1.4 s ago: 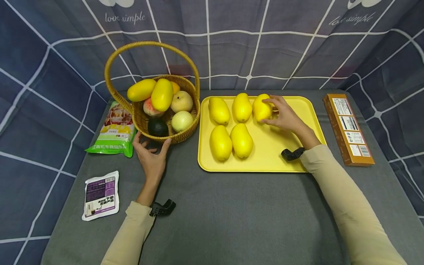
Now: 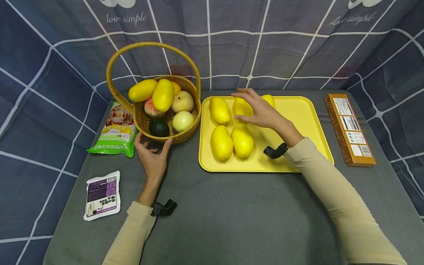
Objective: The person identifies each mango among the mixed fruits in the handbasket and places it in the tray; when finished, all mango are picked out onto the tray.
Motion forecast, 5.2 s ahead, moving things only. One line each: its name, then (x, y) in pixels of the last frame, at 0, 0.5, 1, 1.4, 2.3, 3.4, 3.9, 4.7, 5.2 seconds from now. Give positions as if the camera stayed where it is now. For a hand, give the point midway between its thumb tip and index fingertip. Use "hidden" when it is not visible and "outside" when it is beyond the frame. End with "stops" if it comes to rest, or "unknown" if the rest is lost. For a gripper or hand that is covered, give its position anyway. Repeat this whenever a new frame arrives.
yellow mango: (164, 95) (164, 95) (164, 95) (164, 95) (161, 95) (167, 98) (180, 101) (223, 112) (250, 119)
right hand: (232, 106) (192, 115) (179, 114) (173, 108) (155, 99) (162, 104) (178, 108) (223, 119) (251, 126)

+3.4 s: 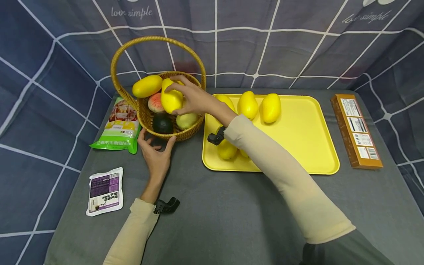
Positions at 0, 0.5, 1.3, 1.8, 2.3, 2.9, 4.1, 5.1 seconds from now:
yellow mango: (172, 96) (186, 99) (230, 112) (257, 119) (271, 133) (274, 139) (271, 140) (266, 135)
right hand: (167, 102) (183, 106) (229, 119) (257, 126) (271, 140) (274, 145) (273, 144) (217, 122)

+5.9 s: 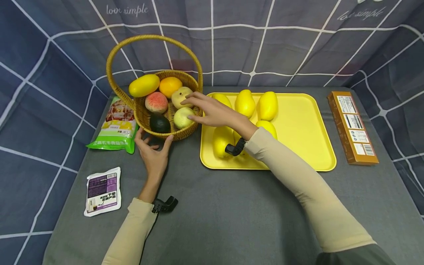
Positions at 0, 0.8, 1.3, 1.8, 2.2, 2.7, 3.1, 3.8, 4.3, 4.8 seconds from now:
yellow mango: (144, 85) (144, 85) (144, 85) (144, 85) (143, 85) (142, 87) (143, 86) (143, 87) (150, 83) (160, 90)
right hand: (182, 110) (166, 100) (160, 95) (153, 92) (147, 89) (136, 87) (135, 90) (135, 95) (141, 91) (155, 100)

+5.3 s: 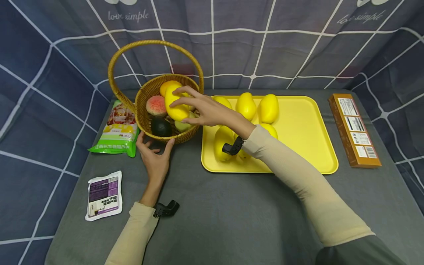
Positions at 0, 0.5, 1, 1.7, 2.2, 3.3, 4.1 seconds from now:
yellow mango: (177, 102) (193, 107) (212, 108) (259, 101) (279, 102) (292, 110) (292, 111)
right hand: (173, 114) (190, 118) (210, 118) (258, 111) (278, 110) (292, 116) (292, 116)

